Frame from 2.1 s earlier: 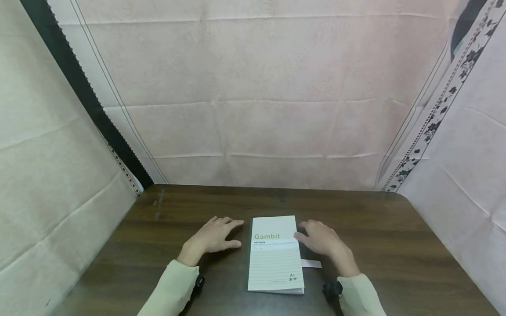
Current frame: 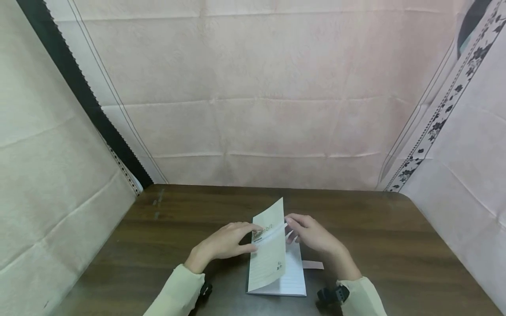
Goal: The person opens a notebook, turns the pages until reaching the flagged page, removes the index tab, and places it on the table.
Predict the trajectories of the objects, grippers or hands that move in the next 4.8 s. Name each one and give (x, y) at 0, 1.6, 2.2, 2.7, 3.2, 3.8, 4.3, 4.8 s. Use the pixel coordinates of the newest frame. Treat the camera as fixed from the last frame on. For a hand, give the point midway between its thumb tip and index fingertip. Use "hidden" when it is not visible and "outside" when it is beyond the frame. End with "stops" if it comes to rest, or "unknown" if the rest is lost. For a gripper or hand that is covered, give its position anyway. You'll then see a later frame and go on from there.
white Gambit notebook: (274, 253) (254, 251) (249, 253) (247, 254) (248, 254) (251, 252) stops
left hand: (258, 239) (228, 231) (207, 214) (211, 221) (211, 236) (217, 239) (220, 238) (221, 239)
right hand: (280, 224) (248, 257) (247, 264) (249, 260) (269, 243) (287, 242) (292, 239) (291, 239)

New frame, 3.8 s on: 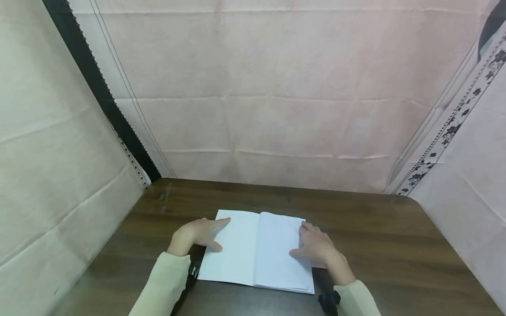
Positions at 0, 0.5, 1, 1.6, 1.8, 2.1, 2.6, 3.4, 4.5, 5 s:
left hand: (224, 235) (227, 234) (228, 235) (241, 247) (241, 247) (241, 248) (241, 248) (242, 248) (258, 230) (254, 227)
right hand: (293, 241) (299, 238) (297, 238) (299, 235) (299, 231) (295, 227) (294, 221) (279, 226) (256, 239) (249, 238)

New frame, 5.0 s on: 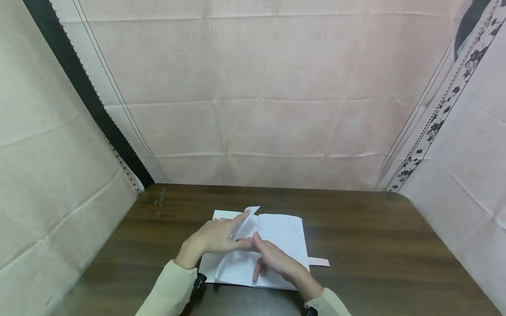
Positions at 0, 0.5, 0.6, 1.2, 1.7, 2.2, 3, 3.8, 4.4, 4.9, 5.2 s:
left hand: (248, 228) (226, 224) (224, 224) (224, 226) (222, 240) stops
right hand: (244, 239) (252, 252) (255, 253) (281, 249) (286, 242) (290, 243) (287, 246) (281, 229) (273, 234) (259, 243) (256, 246)

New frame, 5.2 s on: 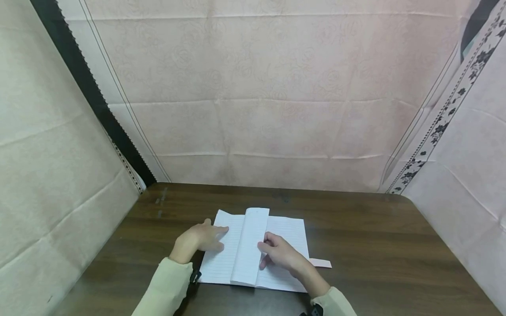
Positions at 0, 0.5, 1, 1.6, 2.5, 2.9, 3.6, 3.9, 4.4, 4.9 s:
left hand: (224, 239) (241, 235) (238, 228) (223, 227) (225, 234) (225, 235) stops
right hand: (257, 246) (250, 243) (244, 254) (275, 244) (292, 242) (292, 244) (290, 244) (293, 228) (288, 222) (277, 229)

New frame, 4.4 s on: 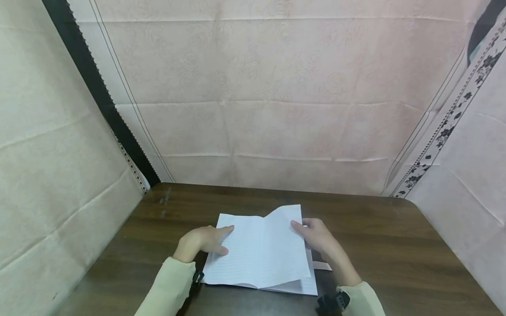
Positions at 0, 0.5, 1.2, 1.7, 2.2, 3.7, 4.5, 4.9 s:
left hand: (229, 239) (229, 239) (230, 239) (230, 240) (243, 226) (229, 239) stops
right hand: (292, 224) (281, 230) (278, 225) (260, 234) (252, 247) (286, 242) (295, 244) (292, 245)

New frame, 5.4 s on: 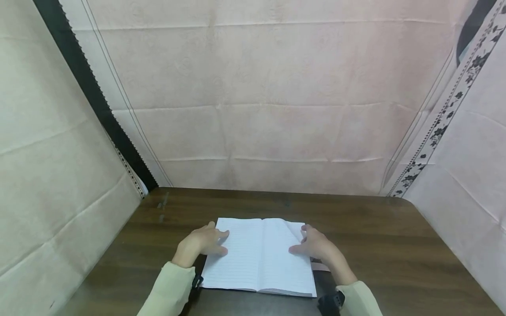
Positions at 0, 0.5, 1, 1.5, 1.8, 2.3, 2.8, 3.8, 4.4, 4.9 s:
left hand: (226, 243) (226, 243) (225, 243) (226, 243) (226, 242) (227, 244) (227, 215) (230, 247) stops
right hand: (294, 239) (296, 231) (285, 225) (270, 233) (260, 240) (253, 246) (255, 247) (296, 244) stops

